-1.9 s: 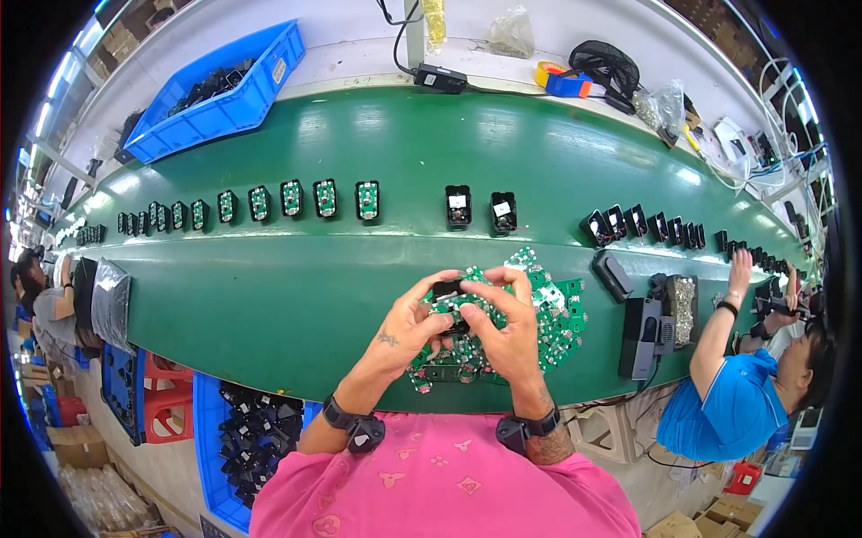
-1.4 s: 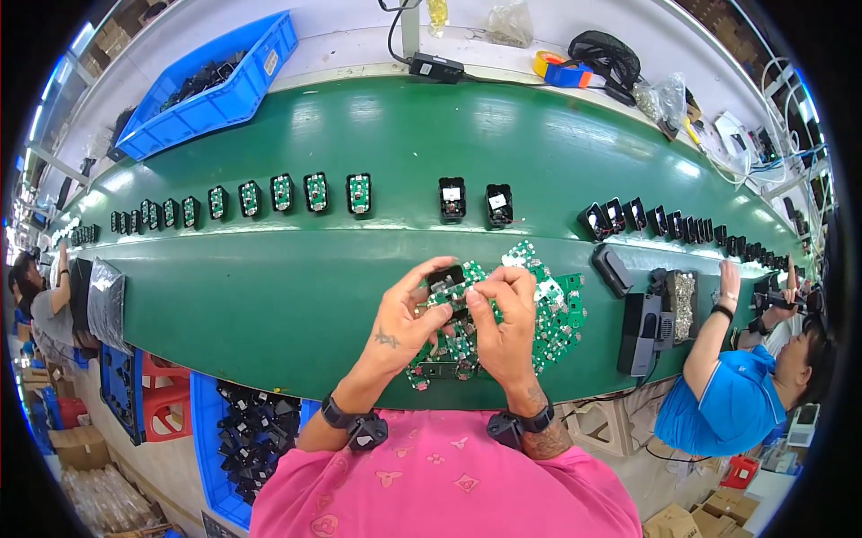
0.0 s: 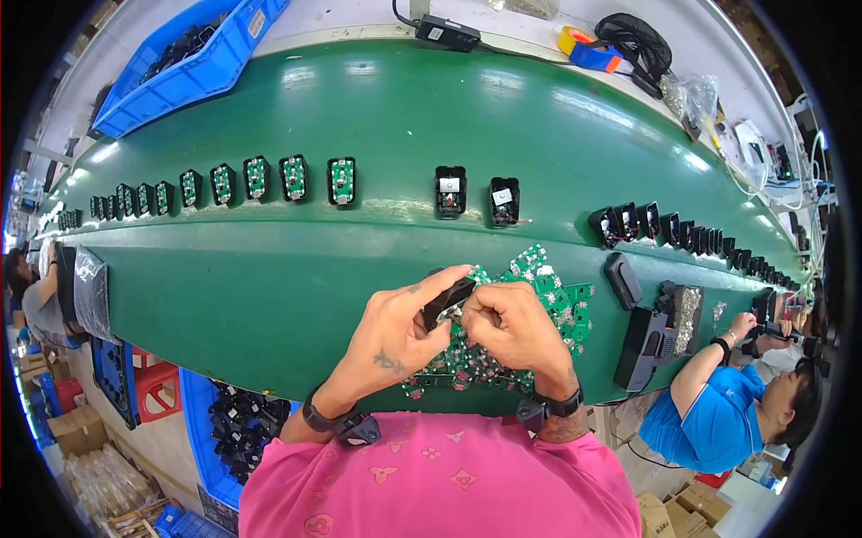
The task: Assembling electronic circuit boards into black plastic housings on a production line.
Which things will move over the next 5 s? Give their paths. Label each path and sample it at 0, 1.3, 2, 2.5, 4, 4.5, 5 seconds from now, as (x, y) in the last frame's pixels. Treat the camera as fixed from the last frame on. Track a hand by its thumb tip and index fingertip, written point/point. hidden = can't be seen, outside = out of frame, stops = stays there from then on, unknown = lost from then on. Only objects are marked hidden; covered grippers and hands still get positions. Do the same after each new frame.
black plastic housing: (447, 300) (477, 294) (475, 301) (465, 299) (411, 243) (410, 200) (403, 204)
green circuit board: (454, 309) (483, 316) (475, 299) (465, 298) (409, 243) (407, 200) (403, 203)
black plastic housing: (450, 191) (450, 191) (450, 191) (450, 191) (450, 191) (450, 191) (463, 233)
left hand: (438, 325)/(461, 265) (459, 310)/(477, 264) (466, 298)/(472, 265) (456, 296)/(465, 269) (399, 231)/(403, 211) (387, 183)/(383, 144) (461, 257)/(439, 204)
right hand: (468, 321)/(479, 323) (492, 319)/(507, 336) (488, 298)/(494, 263) (473, 292)/(470, 254) (478, 301)/(492, 277) (483, 301)/(493, 299) (535, 282)/(533, 275)

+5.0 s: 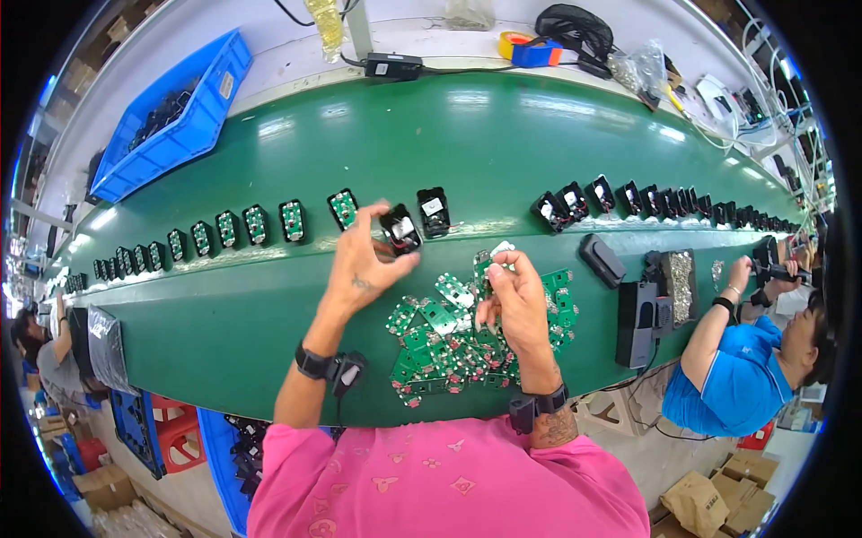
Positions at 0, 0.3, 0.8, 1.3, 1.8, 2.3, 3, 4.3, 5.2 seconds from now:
black plastic housing: (400, 230) (403, 281) (413, 297) (424, 295) (443, 300) (449, 300) (445, 290) (443, 294) (477, 295)
green circuit board: (490, 273) (457, 283) (443, 294) (435, 305) (436, 314) (443, 311) (450, 304) (453, 307) (477, 316)
left hand: (413, 257)/(387, 212) (392, 301)/(412, 258) (426, 312)/(432, 300) (444, 327)/(408, 261) (444, 320)/(434, 271) (451, 319)/(441, 278) (439, 312)/(430, 262) (450, 321)/(437, 273) (460, 321)/(471, 276)
right hand: (491, 268)/(490, 262) (478, 283)/(467, 261) (462, 294)/(454, 281) (449, 307)/(455, 289) (444, 313)/(443, 297) (445, 321)/(440, 313) (461, 314)/(464, 315) (476, 304)/(480, 300) (479, 301)/(487, 316)

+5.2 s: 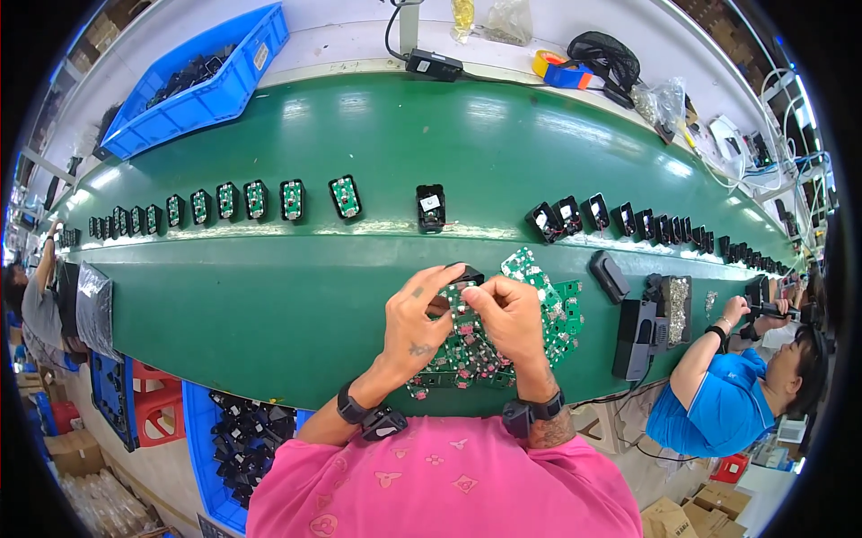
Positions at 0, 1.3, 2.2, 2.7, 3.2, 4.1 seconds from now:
black plastic housing: (462, 281) (458, 287) (395, 192) (387, 199) stops
green circuit board: (461, 303) (458, 288) (394, 190) (387, 198) stops
black plastic housing: (430, 207) (430, 207) (430, 207) (447, 235) (466, 274) (482, 289)
green circuit board: hidden hidden (524, 325) (529, 323) (489, 303) (478, 294)
left hand: (445, 308)/(459, 264) (449, 280)/(454, 261) (396, 198)/(379, 155) (457, 262)/(457, 221) (475, 301)/(479, 297) (484, 308)/(475, 259)
right hand: (465, 290)/(472, 306) (461, 283)/(462, 252) (536, 327)/(544, 330) (527, 336)/(523, 297) (500, 306)/(504, 278) (492, 304)/(497, 284)

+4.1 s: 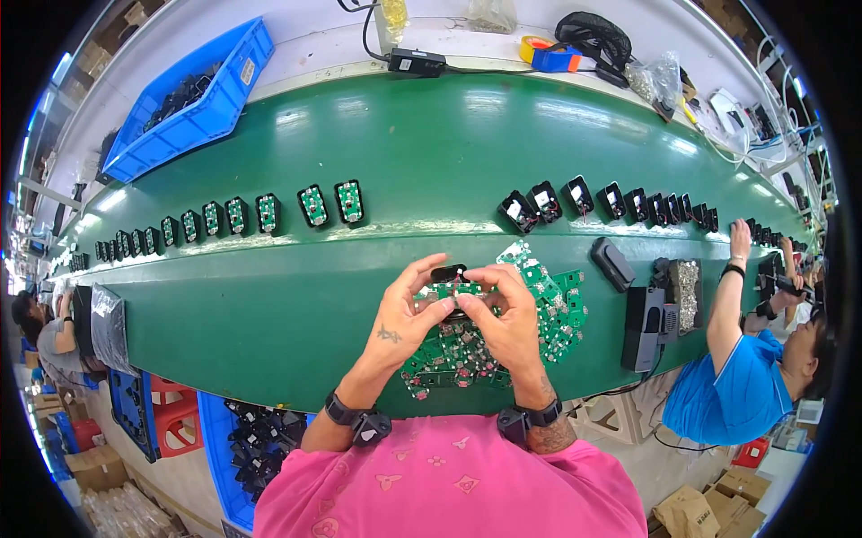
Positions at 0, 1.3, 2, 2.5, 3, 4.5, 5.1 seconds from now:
black plastic housing: (448, 285) (453, 279) (447, 276) (455, 282) (469, 282) (471, 285) (494, 263)
green circuit board: (450, 291) (458, 294) (454, 287) (465, 295) (471, 303) (472, 285) hidden
left hand: (455, 305)/(445, 255) (448, 305)/(446, 258) (446, 299)/(442, 257) (452, 313)/(458, 263) (452, 302)/(466, 256) (464, 285)/(466, 258) (475, 282)/(484, 253)
right hand: (465, 300)/(470, 279) (468, 307)/(474, 309) (472, 300)/(477, 298) (474, 302)/(475, 299) (474, 304)/(484, 320) (476, 284)/(474, 257) (486, 280)/(490, 236)

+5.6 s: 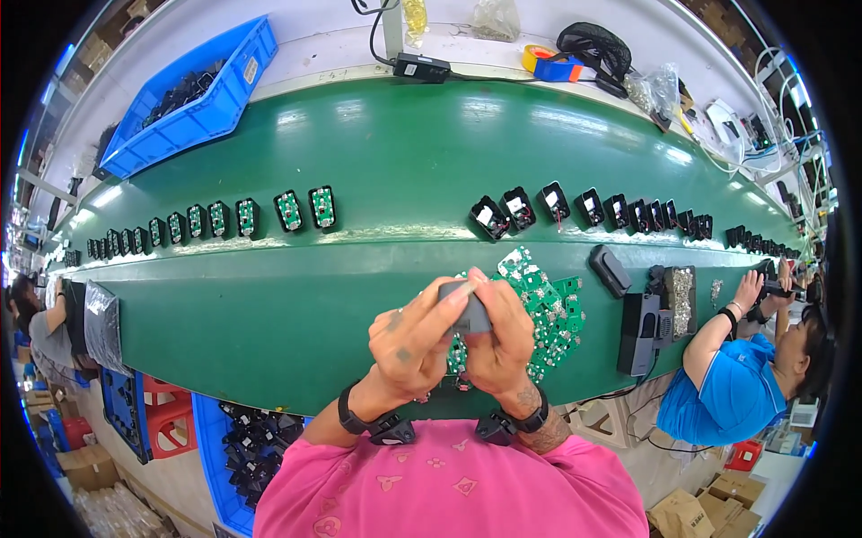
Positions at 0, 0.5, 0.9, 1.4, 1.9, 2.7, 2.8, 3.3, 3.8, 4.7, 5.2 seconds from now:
black plastic housing: (465, 307) (429, 265) (426, 247) (362, 198) stops
green circuit board: hidden hidden (421, 248) (363, 197) stops
black plastic housing: (490, 218) (490, 218) (490, 218) (490, 218) (490, 218) (413, 222) (401, 232) (424, 230) (422, 224) (444, 242) (445, 248)
green circuit board: hidden hidden hidden hidden hidden hidden hidden hidden (484, 279) (451, 251) (436, 261)
left hand: (453, 318)/(464, 294) (406, 259)/(430, 261) (400, 234)/(409, 225) (354, 185)/(355, 176) (480, 251)/(456, 191) (416, 207)/(406, 194) (409, 218)/(396, 199) (436, 257)/(419, 198) (438, 241)/(448, 229) (446, 262)/(440, 216) (452, 266)/(452, 230)
right hand: (460, 315)/(467, 271) (444, 323)/(466, 253) (499, 381)/(519, 335) (475, 328)/(476, 311) (414, 330)/(425, 298) (422, 329)/(418, 307) (422, 325)/(416, 309) (427, 330)/(418, 321) (479, 279)/(478, 270) (459, 256)/(472, 243) (447, 259)/(447, 248)

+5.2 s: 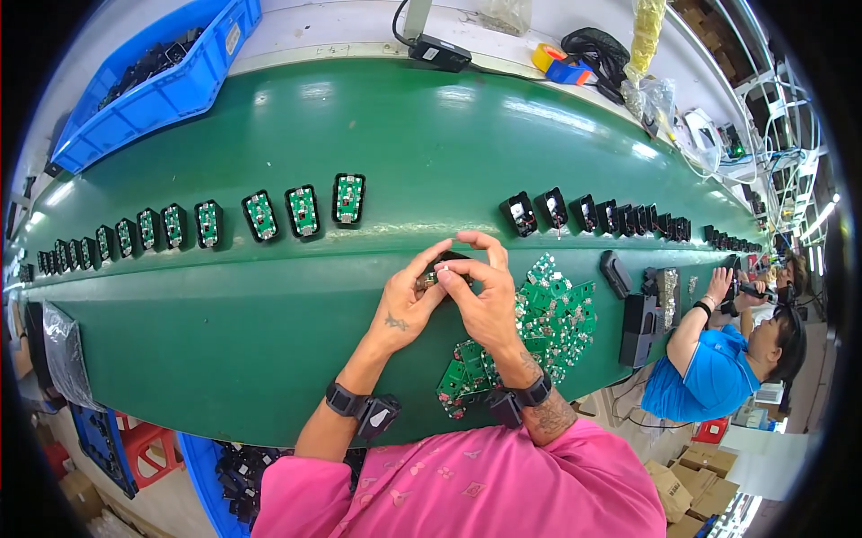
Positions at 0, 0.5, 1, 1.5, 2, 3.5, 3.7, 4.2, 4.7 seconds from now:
green circuit board: (430, 280) (440, 269) (449, 274) (456, 278) (448, 277) (448, 272) (444, 280) (450, 261) (449, 267)
left hand: (447, 284)/(446, 244) (438, 278)/(434, 237) (440, 284)/(448, 243) (441, 287)/(456, 251) (452, 293)/(447, 243) (437, 279)/(437, 238) (431, 278)/(435, 237) (442, 267)/(439, 236) (442, 264)/(439, 242)
right hand: (444, 278)/(443, 265) (459, 278)/(460, 275) (459, 288)/(463, 289) (458, 290)/(462, 292) (465, 278)/(471, 281) (456, 268)/(463, 282) (455, 273)/(461, 288) (459, 259)/(471, 267) (458, 265)/(455, 233)

